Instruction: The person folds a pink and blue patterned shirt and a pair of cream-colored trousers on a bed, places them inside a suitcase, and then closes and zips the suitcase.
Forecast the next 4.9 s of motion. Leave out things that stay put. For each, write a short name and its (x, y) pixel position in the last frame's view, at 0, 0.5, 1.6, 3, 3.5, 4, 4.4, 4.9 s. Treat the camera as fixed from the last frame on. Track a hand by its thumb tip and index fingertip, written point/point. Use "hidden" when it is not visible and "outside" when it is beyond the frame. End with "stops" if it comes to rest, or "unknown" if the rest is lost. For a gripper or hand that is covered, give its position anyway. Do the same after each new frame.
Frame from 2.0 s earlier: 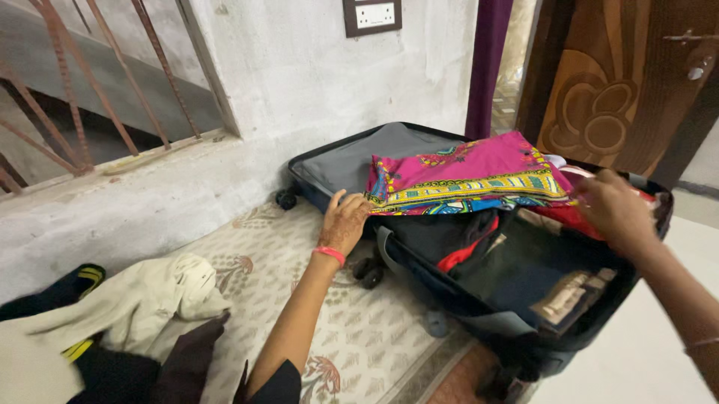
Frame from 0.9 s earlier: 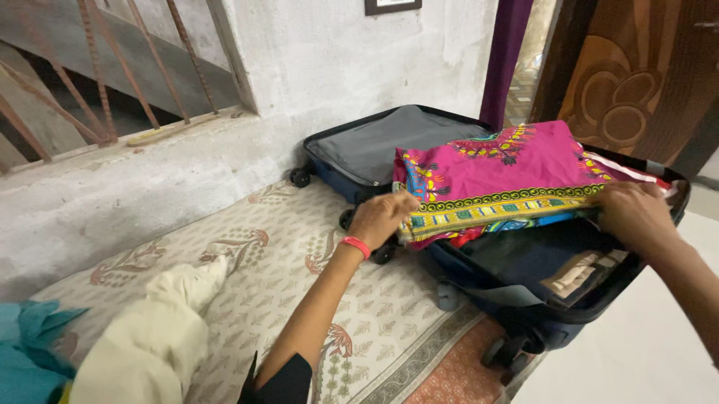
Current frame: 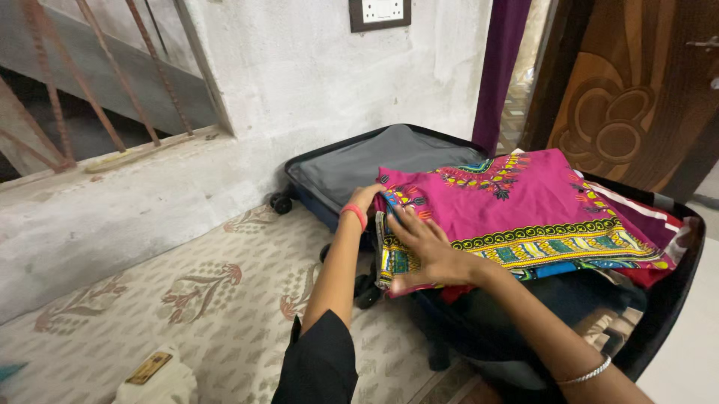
pink and blue patterned shirt: (511, 215) (472, 215) (488, 233) (515, 222) (514, 224) (511, 225) (509, 224) (503, 223)
left hand: (382, 187)/(384, 192) (338, 171)/(341, 174) (486, 160)/(482, 165) (483, 225)/(461, 193) (466, 211)/(441, 208) (462, 200)/(444, 204) (461, 202)/(447, 209) (447, 193)/(432, 200)
right hand: (397, 289)/(394, 218) (368, 227)/(363, 218) (553, 246)/(576, 235) (555, 195)/(553, 183) (556, 200)/(574, 187) (550, 193)/(582, 199) (545, 195)/(573, 193) (541, 199)/(555, 198)

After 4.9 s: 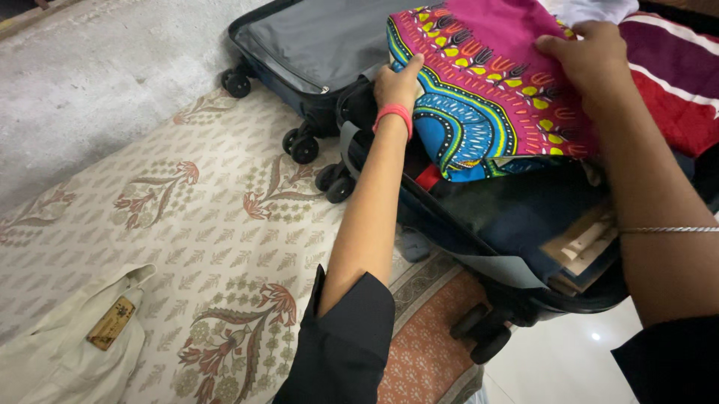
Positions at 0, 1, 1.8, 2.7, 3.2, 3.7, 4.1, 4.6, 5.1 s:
pink and blue patterned shirt: (489, 88) outside (480, 60) (486, 68) (378, 42) (211, 201) (269, 233) (266, 251) (270, 257)
left hand: (420, 54)/(403, 68) outside (397, 30)/(359, 25) (429, 57)/(392, 54) (309, 31)/(327, 46) (147, 234)/(179, 218) (197, 236)/(174, 239) (228, 241)/(198, 224) (236, 253)/(204, 243)
right hand: (541, 45)/(559, 42) outside (544, 3)/(570, 6) (516, 43)/(558, 46) (402, 0)/outside (200, 160)/(201, 158) (273, 200)/(279, 165) (240, 253)/(228, 218) (266, 211)/(259, 182)

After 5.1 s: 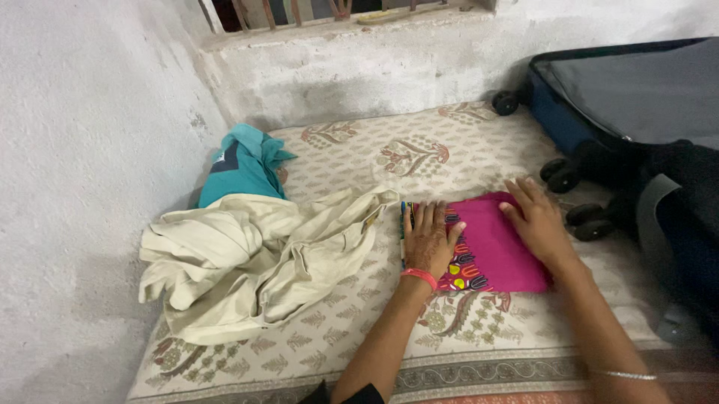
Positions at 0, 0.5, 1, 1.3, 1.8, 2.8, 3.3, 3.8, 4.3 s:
pink and blue patterned shirt: (481, 244) (492, 247) (493, 250) (496, 137) (472, 205) (470, 219) (485, 172) (485, 217) (476, 231)
left hand: (462, 224)/(441, 202) (445, 216)/(431, 202) (446, 227)/(441, 200) (443, 115)/(445, 105) (432, 256)/(446, 241) (417, 190)/(417, 185) (424, 172)/(423, 184) (437, 209)/(428, 197) (468, 229)/(448, 200)
right hand: (504, 207)/(510, 182) (505, 212)/(506, 196) (506, 230)/(499, 203) (537, 113)/(531, 92) (523, 266)/(518, 246) (501, 184)/(494, 185) (552, 179)/(545, 181) (556, 197)/(555, 189) (478, 224)/(490, 197)

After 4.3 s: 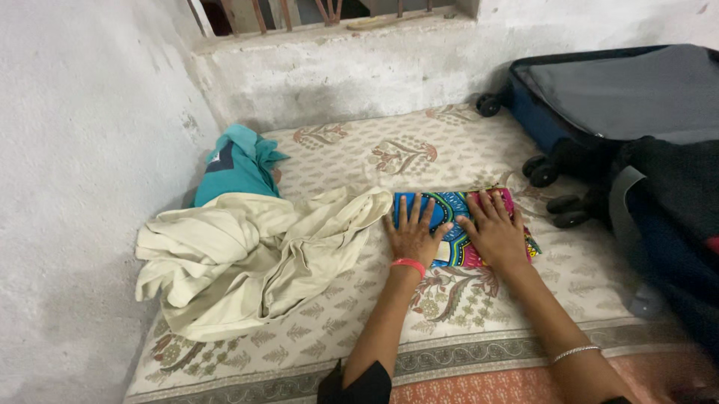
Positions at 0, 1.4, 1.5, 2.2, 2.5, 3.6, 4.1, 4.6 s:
pink and blue patterned shirt: (458, 229) (452, 233) (453, 232) (455, 226) (460, 217) outside outside outside
left hand: (450, 228)/(431, 199) (440, 230)/(411, 202) (441, 230)/(411, 201) (420, 218)/(394, 199) (417, 207)/(403, 204) outside/(709, 210) outside outside
right hand: (459, 222)/(471, 196) (437, 223)/(449, 195) (450, 221)/(463, 194) (489, 213)/(514, 202) (489, 204)/(494, 205) outside outside outside

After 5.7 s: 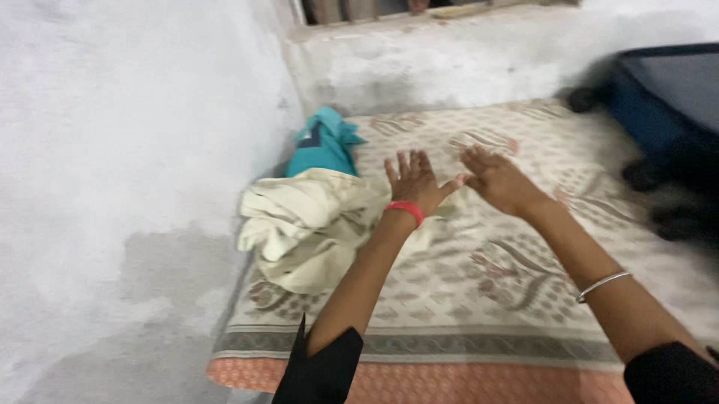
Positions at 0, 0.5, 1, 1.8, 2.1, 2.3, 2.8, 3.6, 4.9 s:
cream trousers: (331, 224) (347, 234) (382, 241) (436, 207) (467, 200) (467, 219) (472, 225) (459, 205) (498, 188)
left hand: (464, 183)/(420, 150) (366, 224)/(329, 197) (392, 206)/(374, 206) (495, 279)/(521, 241) (580, 225)/(564, 189) (570, 210)/(560, 206) (502, 158)/(482, 138) (559, 221)/(551, 202) (383, 180)/(379, 136)
right hand: (464, 181)/(465, 155) (372, 219)/(383, 192) (416, 199)/(432, 193) (517, 202)/(525, 199) (636, 156)/(611, 158) (636, 178)/(610, 179) (542, 227)/(566, 201) (588, 213)/(583, 208) (620, 209)/(636, 199)

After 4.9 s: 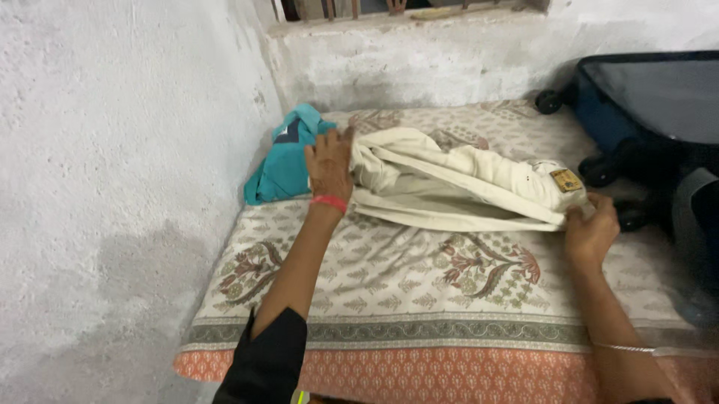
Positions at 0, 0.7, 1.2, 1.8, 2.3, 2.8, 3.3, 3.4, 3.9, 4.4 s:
cream trousers: (455, 182) (438, 208) (403, 209) (403, 207) (400, 207) (416, 175) (415, 111) (422, 115) (415, 202) (418, 209)
left hand: (350, 175)/(345, 130) (318, 187)/(309, 173) (252, 193)/(239, 187) (369, 231)/(392, 218) (360, 208)/(372, 195) (335, 147)/(332, 141) (336, 89)/(349, 86) (331, 111)/(350, 106) (358, 232)/(380, 218) (312, 233)/(263, 198)
right hand: (574, 207)/(589, 197) (412, 205)/(412, 190) (415, 210)/(414, 189) (416, 234)/(416, 203) (557, 259)/(555, 225) (617, 147)/(610, 154) (600, 114)/(608, 101) (603, 141)/(602, 132) (596, 230)/(587, 217) (415, 209)/(409, 198)

